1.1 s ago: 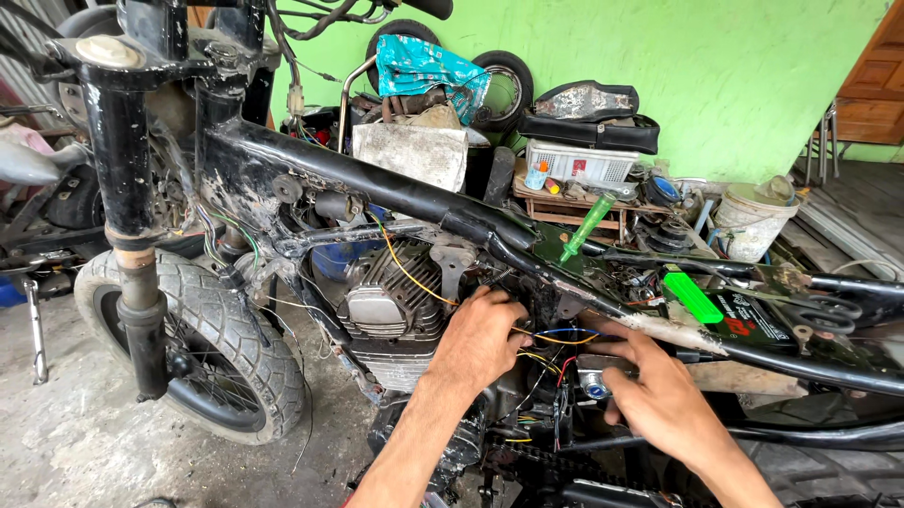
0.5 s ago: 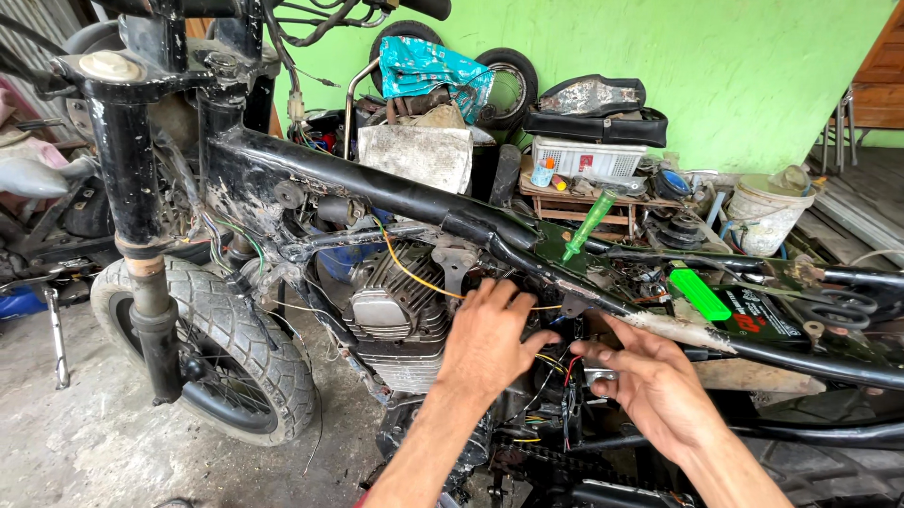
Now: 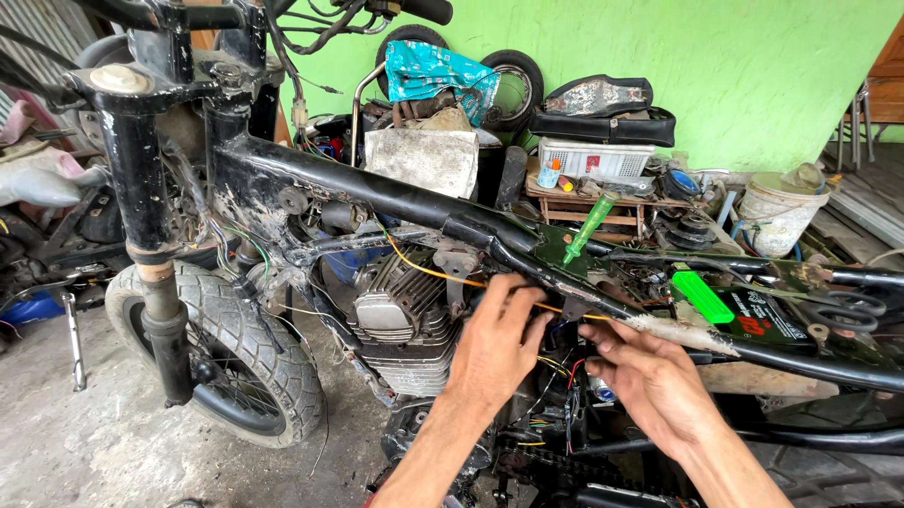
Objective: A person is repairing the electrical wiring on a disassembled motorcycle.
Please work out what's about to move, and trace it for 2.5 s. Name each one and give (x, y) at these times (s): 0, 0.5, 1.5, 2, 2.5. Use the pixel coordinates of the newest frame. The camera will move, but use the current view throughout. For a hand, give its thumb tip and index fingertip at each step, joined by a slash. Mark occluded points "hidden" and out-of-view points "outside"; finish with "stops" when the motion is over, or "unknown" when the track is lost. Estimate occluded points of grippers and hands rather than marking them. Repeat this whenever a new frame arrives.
left hand: (547, 314)/(538, 300) (517, 287)/(521, 292) (570, 312)/(526, 281) (563, 320)/(521, 279) (562, 320)/(522, 279)
right hand: (600, 350)/(594, 321) (602, 318)/(612, 293) (606, 355)/(620, 303) (585, 369)/(575, 330) (580, 345)/(585, 320)

